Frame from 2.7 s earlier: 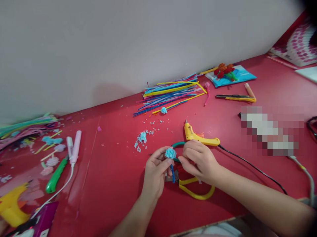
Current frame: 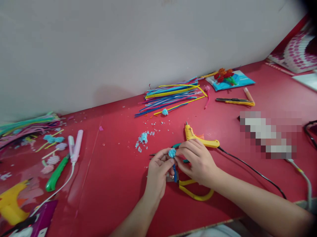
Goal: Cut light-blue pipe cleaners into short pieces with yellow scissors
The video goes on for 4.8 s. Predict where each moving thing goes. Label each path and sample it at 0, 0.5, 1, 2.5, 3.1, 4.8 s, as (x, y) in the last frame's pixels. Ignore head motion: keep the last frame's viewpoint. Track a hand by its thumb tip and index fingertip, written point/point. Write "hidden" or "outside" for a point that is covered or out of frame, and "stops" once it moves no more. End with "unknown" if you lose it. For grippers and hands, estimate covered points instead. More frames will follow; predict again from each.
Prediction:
light-blue pipe cleaner flower: (172, 153) (172, 152) (169, 153) (174, 137) (174, 145) (171, 112)
left hand: (174, 160)/(173, 152) (174, 159)/(173, 151) (170, 159)/(162, 147) (180, 149)/(181, 147) (185, 153)/(184, 151) (155, 150)/(157, 147)
right hand: (179, 158)/(177, 157) (179, 157)/(177, 157) (181, 158)/(178, 159) (186, 154)/(188, 157) (186, 153)/(185, 157) unknown

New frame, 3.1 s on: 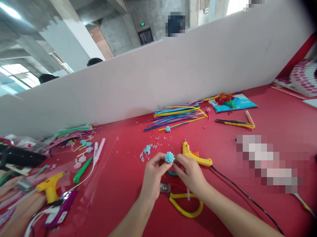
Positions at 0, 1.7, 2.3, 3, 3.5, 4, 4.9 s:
light-blue pipe cleaner flower: (169, 157) (174, 129) stops
yellow hot glue gun: (192, 156) (192, 156) (187, 155) (211, 139) (207, 144) stops
teal-handled pliers: (171, 172) (171, 172) (171, 172) (171, 172) (164, 168) (186, 142) (188, 122)
left hand: (171, 163)/(171, 161) (152, 159)/(155, 157) (156, 159)/(159, 158) (161, 168)/(166, 168) (174, 202)/(180, 206) (167, 189)/(178, 192) (181, 151)/(178, 138)

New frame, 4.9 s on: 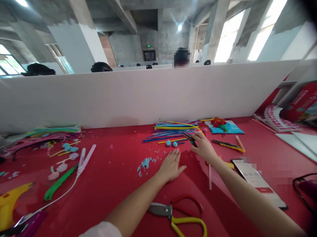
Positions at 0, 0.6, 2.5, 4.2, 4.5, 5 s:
teal-handled pliers: (192, 140) (192, 152) (183, 151) stops
scissors with yellow and red handles: (176, 215) (176, 215) outside (190, 197) stops
left hand: (184, 168)/(180, 154) (159, 171)/(164, 158) (167, 187)/(168, 165) unknown
right hand: (193, 146)/(190, 138) (196, 158)/(191, 150) outside/(201, 232) (172, 178)/(166, 158) (181, 134)/(181, 131) (166, 136)/(166, 133)

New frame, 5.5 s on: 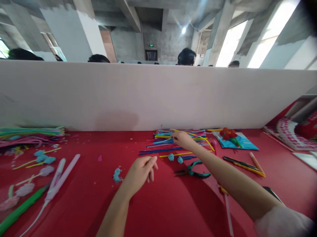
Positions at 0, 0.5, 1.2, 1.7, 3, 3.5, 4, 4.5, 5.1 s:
light-blue pipe cleaners: hidden (158, 188) (153, 181) (157, 197) (148, 184) stops
hot-pink pipe cleaner: hidden (195, 200) (175, 172) hidden hidden hidden hidden hidden hidden
bent yellow pipe cleaner: (198, 137) (198, 137) (198, 137) (198, 137) (198, 137) (199, 130) (196, 154) stops
left hand: (156, 160)/(159, 165) (167, 164)/(177, 160) (172, 176)/(172, 180) (170, 168)/(165, 195) (145, 150)/(154, 155) stops
right hand: (172, 140)/(172, 136) (176, 170)/(174, 169) (183, 186)/(181, 183) (192, 155)/(189, 153) unknown

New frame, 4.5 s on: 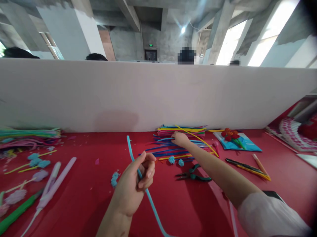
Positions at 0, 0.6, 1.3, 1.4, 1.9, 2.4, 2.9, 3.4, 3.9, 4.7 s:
light-blue pipe cleaners: (147, 190) (146, 191) (162, 167) (166, 183) outside outside (195, 228) outside (271, 201) outside
left hand: (146, 154)/(155, 161) (146, 155)/(155, 161) (172, 178)/(170, 164) (170, 181)/(175, 177) outside outside (199, 228)/(201, 233) outside/(209, 232) (161, 161)/(161, 159) outside

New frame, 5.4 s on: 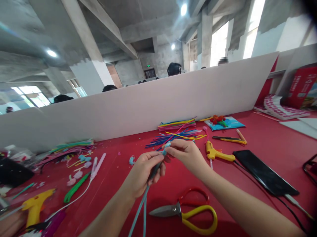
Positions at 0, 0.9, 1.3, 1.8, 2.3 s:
light-blue pipe cleaners: (150, 180) (164, 157) (163, 153) stops
left hand: (163, 155)/(170, 160) (165, 154)/(168, 164) (163, 152)/(168, 161) (163, 151)/(167, 161) (163, 153)/(165, 166)
right hand: (168, 149)/(170, 158) (177, 141)/(177, 146) (171, 144)/(173, 150) (172, 146)/(173, 149) (170, 147)/(172, 151)

